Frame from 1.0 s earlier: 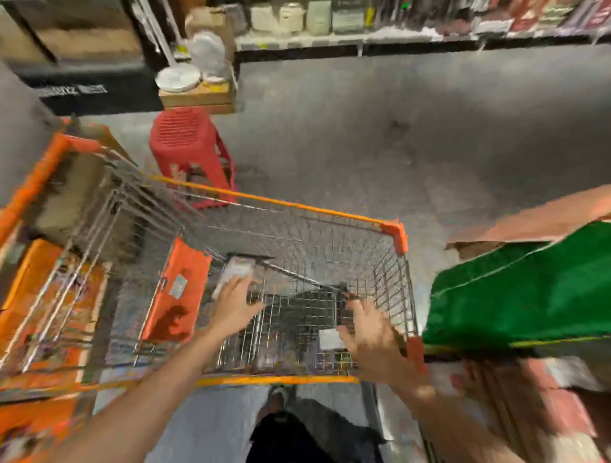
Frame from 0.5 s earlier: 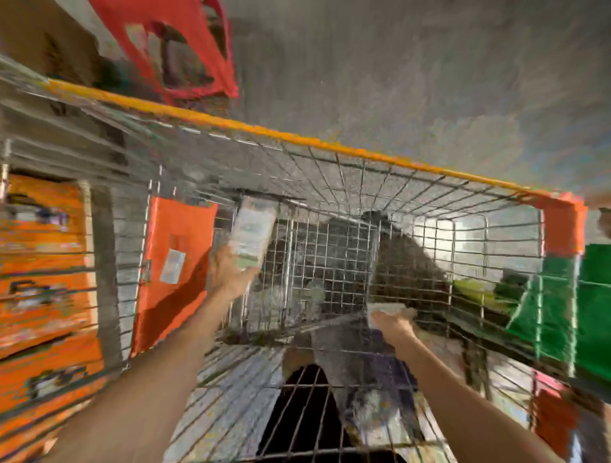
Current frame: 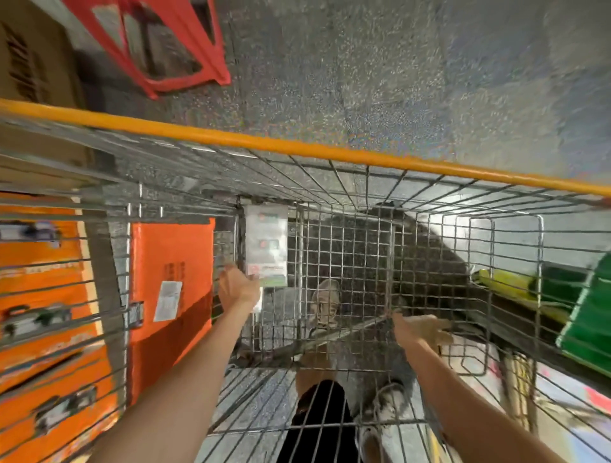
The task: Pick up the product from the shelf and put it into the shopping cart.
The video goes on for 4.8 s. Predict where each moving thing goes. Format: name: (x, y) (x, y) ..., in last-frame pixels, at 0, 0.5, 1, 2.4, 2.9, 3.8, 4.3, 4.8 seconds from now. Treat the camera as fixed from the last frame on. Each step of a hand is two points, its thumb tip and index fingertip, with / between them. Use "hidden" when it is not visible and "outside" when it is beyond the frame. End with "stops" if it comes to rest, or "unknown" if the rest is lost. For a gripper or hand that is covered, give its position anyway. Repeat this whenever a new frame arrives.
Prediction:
clear rectangular box with green label: (266, 245) (281, 232) (327, 292) hidden hidden hidden hidden hidden
small clear box with orange-white label: (420, 322) (376, 292) (434, 349) hidden hidden hidden hidden hidden
left hand: (257, 272)/(239, 271) (297, 265)/(259, 256) (333, 320)/(301, 298) unknown
right hand: (391, 311)/(430, 328) (398, 295)/(380, 291) (486, 366)/(431, 339) unknown

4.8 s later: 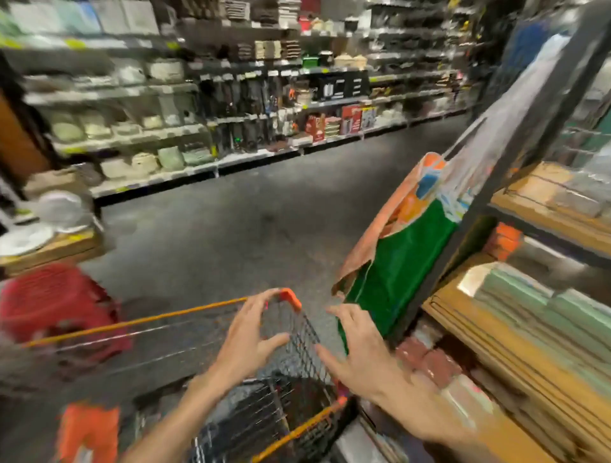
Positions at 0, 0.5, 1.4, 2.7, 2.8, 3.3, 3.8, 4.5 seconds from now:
small clear box with orange-white label: hidden hidden outside (255, 283) (305, 271) outside outside outside
left hand: (293, 336)/(282, 290) outside/(121, 448) outside (265, 330)/(251, 278) (312, 311)/(304, 259) outside outside outside
right hand: (316, 342)/(325, 311) (172, 427)/(175, 398) outside (263, 296)/(273, 268) (314, 281)/(328, 259) outside outside outside

